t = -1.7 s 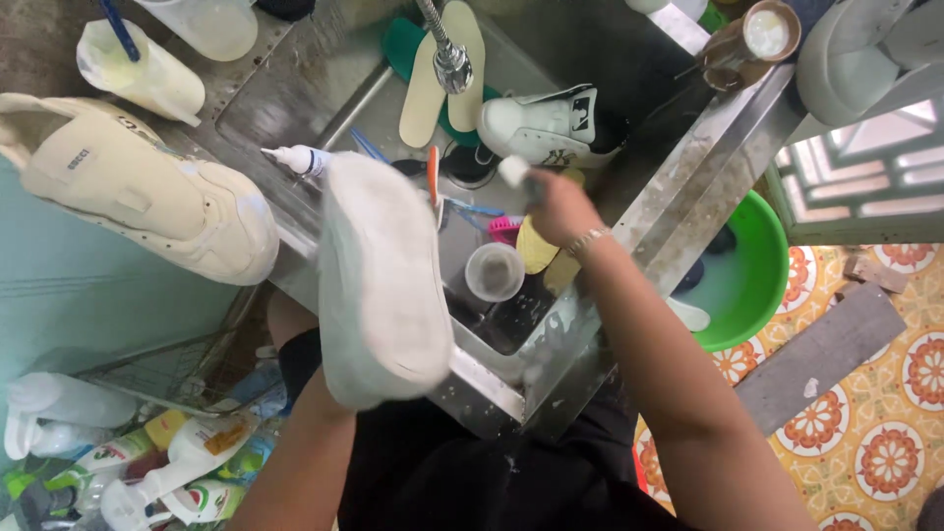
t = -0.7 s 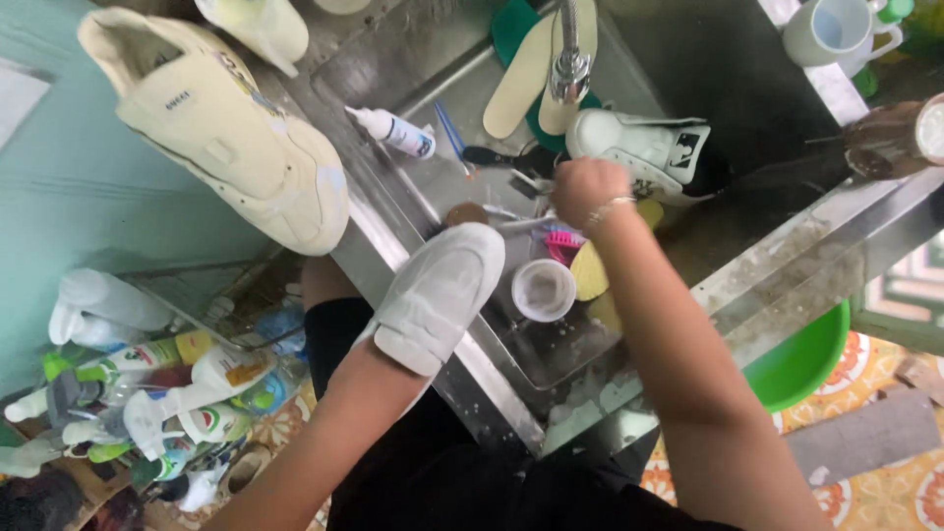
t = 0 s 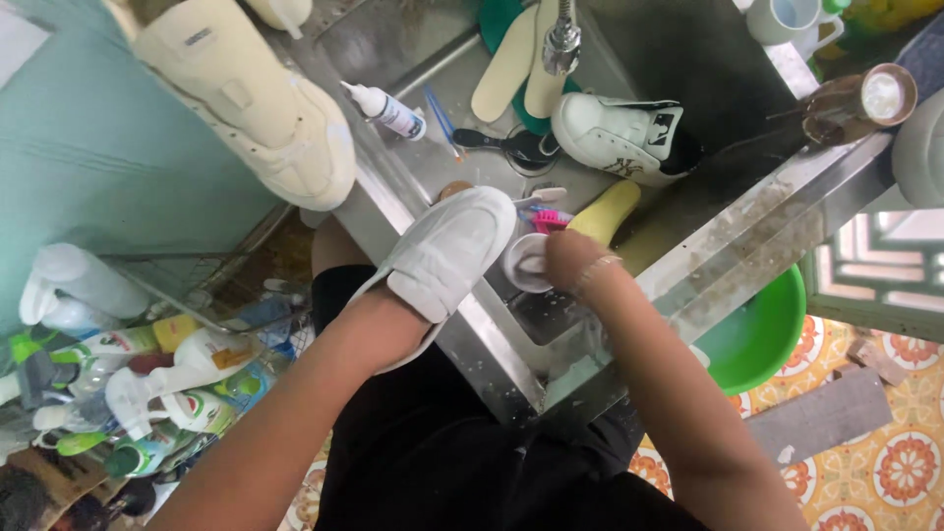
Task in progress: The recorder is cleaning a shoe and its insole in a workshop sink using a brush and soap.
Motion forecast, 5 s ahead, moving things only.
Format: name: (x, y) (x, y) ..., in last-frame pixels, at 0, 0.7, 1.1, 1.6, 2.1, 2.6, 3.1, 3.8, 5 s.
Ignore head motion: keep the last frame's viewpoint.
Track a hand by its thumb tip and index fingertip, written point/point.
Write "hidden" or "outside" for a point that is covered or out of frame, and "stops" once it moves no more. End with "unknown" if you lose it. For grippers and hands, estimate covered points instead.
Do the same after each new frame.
white loafer shoe: (447, 263) (527, 320) (519, 309) (510, 303) (532, 305) (526, 301) (518, 297) (532, 314) (531, 309)
orange-handled brush with white head: (543, 263) (631, 380) (697, 334) (706, 337) (709, 325) (685, 336) (619, 377) (679, 327) (614, 386)
left hand: (423, 299)/(431, 281) (588, 297)/(587, 278) (565, 328)/(565, 311) (543, 344)/(542, 324) (555, 331)/(557, 314) (551, 343)/(553, 325) (535, 352)/(546, 326) (539, 364)/(542, 341) (513, 359)/(525, 337)
right hand: (542, 272)/(553, 266) (604, 374)/(613, 337) (658, 323)/(670, 310) (661, 326)/(669, 312) (657, 323)/(664, 308) (638, 323)/(646, 317) (610, 355)/(619, 346) (630, 322)/(643, 307) (601, 362)/(605, 359)

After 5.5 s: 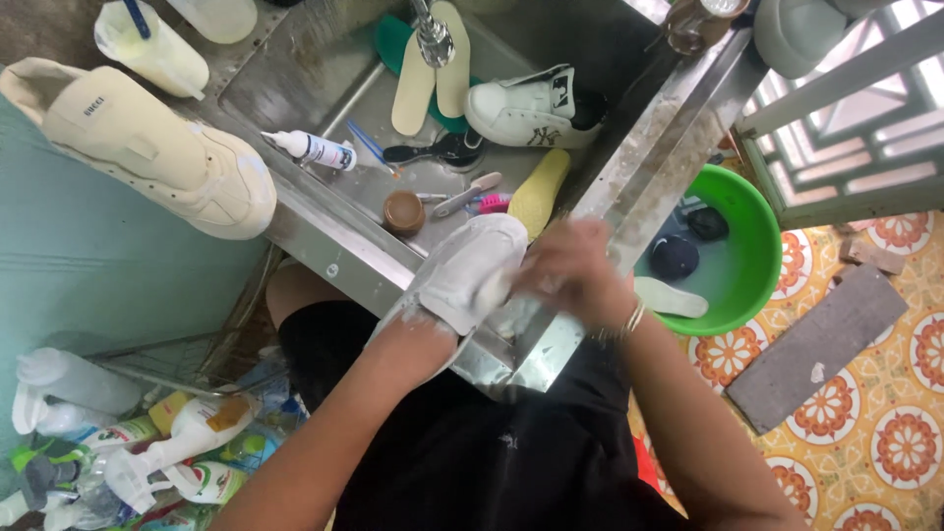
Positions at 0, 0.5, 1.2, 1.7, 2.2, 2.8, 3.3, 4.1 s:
white loafer shoe: (465, 277) (460, 290) (463, 304) (455, 289) (469, 294) (481, 305) (487, 309) (498, 297)
orange-handled brush with white head: (516, 285) (573, 216) (547, 245) (563, 246) (516, 306) (599, 218) (592, 227) (570, 276)
left hand: (450, 334)/(452, 328) (459, 327)/(468, 303) (452, 348)/(459, 331) (446, 327)/(451, 313) (463, 286)/(463, 275) (470, 293)/(474, 281) (484, 280)/(489, 276) (498, 287)/(501, 283)
right hand: (524, 295)/(522, 290) (557, 240)/(551, 232) (543, 252)/(543, 242) (554, 256)/(553, 254) (528, 271)/(532, 274) (585, 249)/(601, 222) (582, 246)/(591, 239) (557, 284)/(571, 275)

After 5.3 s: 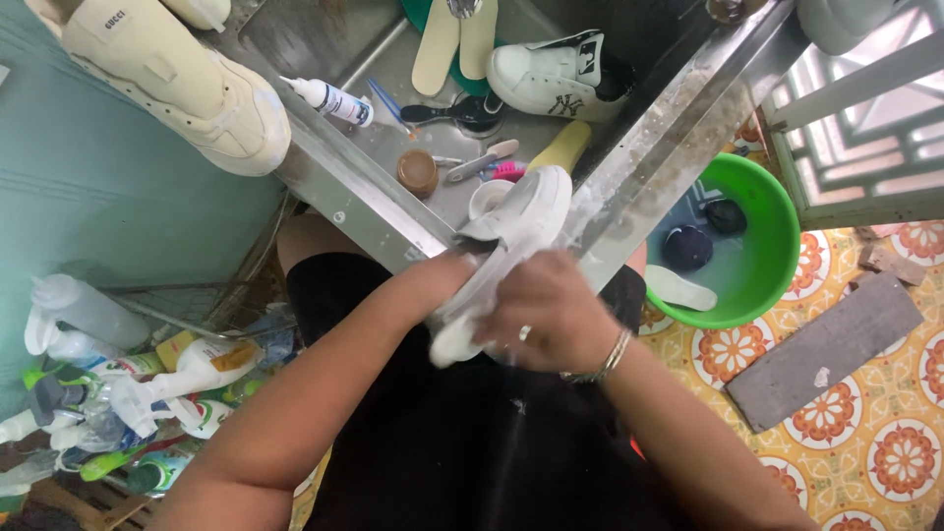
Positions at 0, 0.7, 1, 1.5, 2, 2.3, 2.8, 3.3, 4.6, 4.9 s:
white loafer shoe: (509, 243) (512, 242) (506, 266) (505, 275) (497, 277) (479, 225) (498, 201) stops
orange-handled brush with white head: (472, 333) (475, 338) (614, 190) (611, 186) (625, 176) (629, 251) (579, 286) (677, 244) (563, 270) (568, 261)
left hand: (502, 271)/(511, 255) (499, 261)/(511, 251) (500, 260)/(506, 264) (502, 274)/(508, 261) (487, 268)/(496, 265) (490, 224)/(494, 211) (532, 201)/(529, 187) (536, 203)/(541, 190) (500, 195)/(521, 188) (494, 188)/(519, 180)
right hand: (512, 308)/(510, 312) (536, 305)/(518, 316) (592, 214)/(604, 213) (594, 205)/(603, 196) (617, 179)/(630, 172) (615, 265)/(641, 239) (571, 289)/(593, 268) (643, 246)/(659, 246) (587, 252)/(596, 247) (564, 262)/(581, 250)

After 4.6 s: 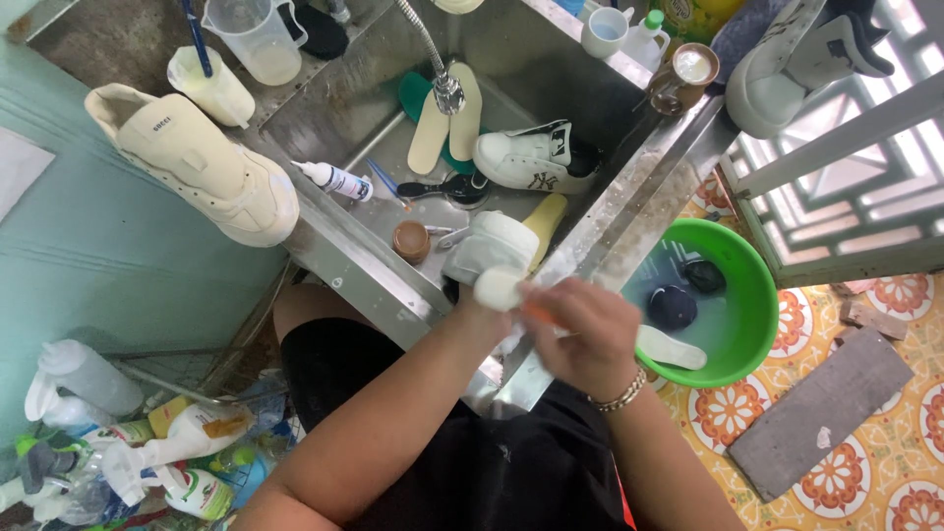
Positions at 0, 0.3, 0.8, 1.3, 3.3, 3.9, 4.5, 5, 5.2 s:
white loafer shoe: (490, 251) (484, 254) (482, 264) (487, 261) (438, 271) (487, 227) (537, 160) (542, 149) (524, 153)
orange-handled brush with white head: (527, 304) (530, 297) (531, 323) (496, 321) (582, 247) (525, 156) (600, 87) (589, 69) (573, 82)
left hand: (481, 246)/(500, 240) (475, 240)/(496, 232) (485, 244)/(500, 223) (439, 236)/(510, 226) (460, 286)/(476, 245) (472, 279)/(473, 259) (381, 32)/outside (409, 76)/(429, 83) (440, 78)/(458, 77)
right hand: (546, 288)/(552, 284) (527, 298)/(539, 287) (517, 330)/(527, 306) (505, 324)/(514, 309) (564, 259)/(573, 254) (537, 164)/(502, 180) (598, 99)/(552, 101) (602, 86)/(535, 83) (578, 87)/(527, 92)

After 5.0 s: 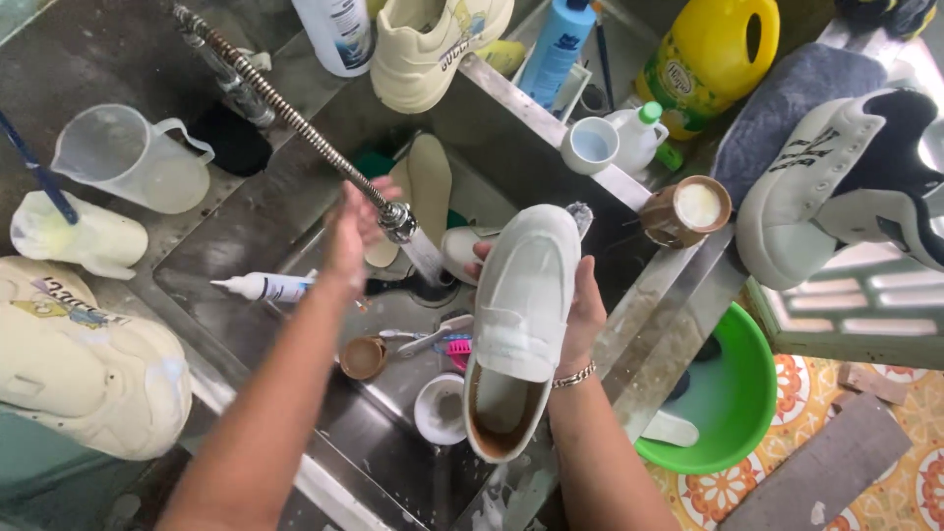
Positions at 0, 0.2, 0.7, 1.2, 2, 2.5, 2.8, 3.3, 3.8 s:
white loafer shoe: (521, 327) (498, 318) (464, 323) (457, 309) (481, 280) (484, 274) (490, 274) (498, 270) (464, 299)
orange-handled brush with white head: (581, 224) (560, 229) (518, 251) (510, 240) (551, 233) (565, 255) (568, 257) (573, 262) (528, 246)
flexible chrome faucet with spray head: (395, 220) (418, 227) (429, 221) (425, 224) (421, 238) (412, 248) (407, 253) (397, 260) (408, 249)
left hand: (354, 184)/(382, 181) (389, 217)/(415, 197) (419, 232)/(419, 200) (422, 240)/(423, 204) (415, 249)/(415, 214) (408, 251)/(407, 225) (401, 258)/(399, 235) (393, 265)/(391, 239) (400, 253)/(399, 231)
right hand: (598, 256)/(511, 228) (567, 243)/(502, 228) (492, 251)/(486, 251) (484, 241)/(475, 241) (522, 225)/(513, 222) (549, 226)/(525, 224) (559, 229)/(532, 225) (570, 228)/(545, 223) (517, 234)/(487, 238)

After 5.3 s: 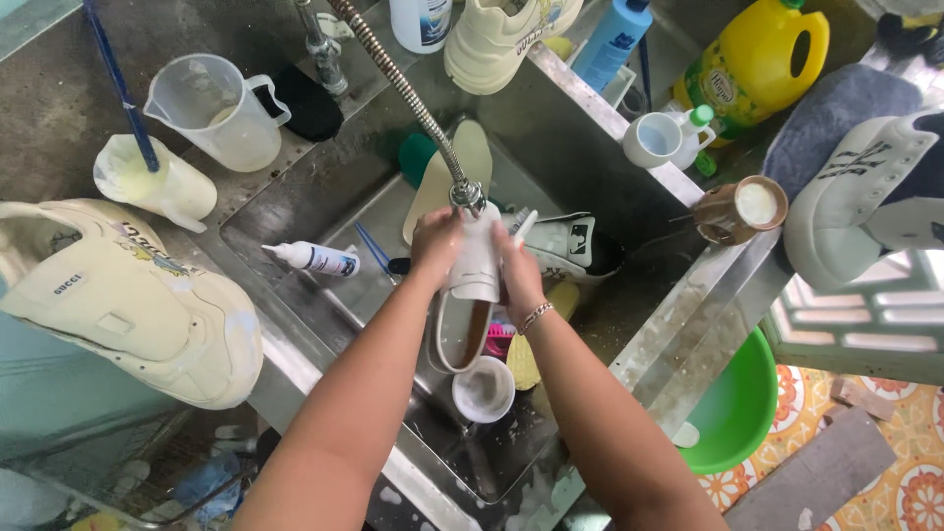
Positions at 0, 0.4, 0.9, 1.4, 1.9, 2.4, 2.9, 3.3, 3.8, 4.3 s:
white loafer shoe: (469, 283) (486, 267) (472, 278) (481, 242) (514, 214) (513, 210) (508, 218) (508, 213) (499, 221) (486, 227)
orange-handled brush with white head: (522, 232) (538, 227) (518, 227) (550, 221) (572, 231) (566, 227) (558, 236) (556, 232) (552, 229) (555, 221)
left hand: (463, 207)/(469, 221) (491, 188)/(474, 199) (466, 215)/(470, 214) (446, 234)/(453, 236) (447, 218)/(455, 214) (429, 220)/(422, 222) (468, 233)/(460, 224) (473, 237)/(457, 220) (471, 242)/(456, 216) (433, 220)/(424, 221)
right hand: (500, 232)/(491, 237) (497, 227)/(504, 225) (486, 228)/(480, 240) (511, 211)/(501, 211) (562, 203)/(544, 197) (537, 201)/(540, 205) (526, 208)/(524, 218) (521, 207)/(518, 209) (513, 208)/(518, 225) (517, 204)/(525, 214)

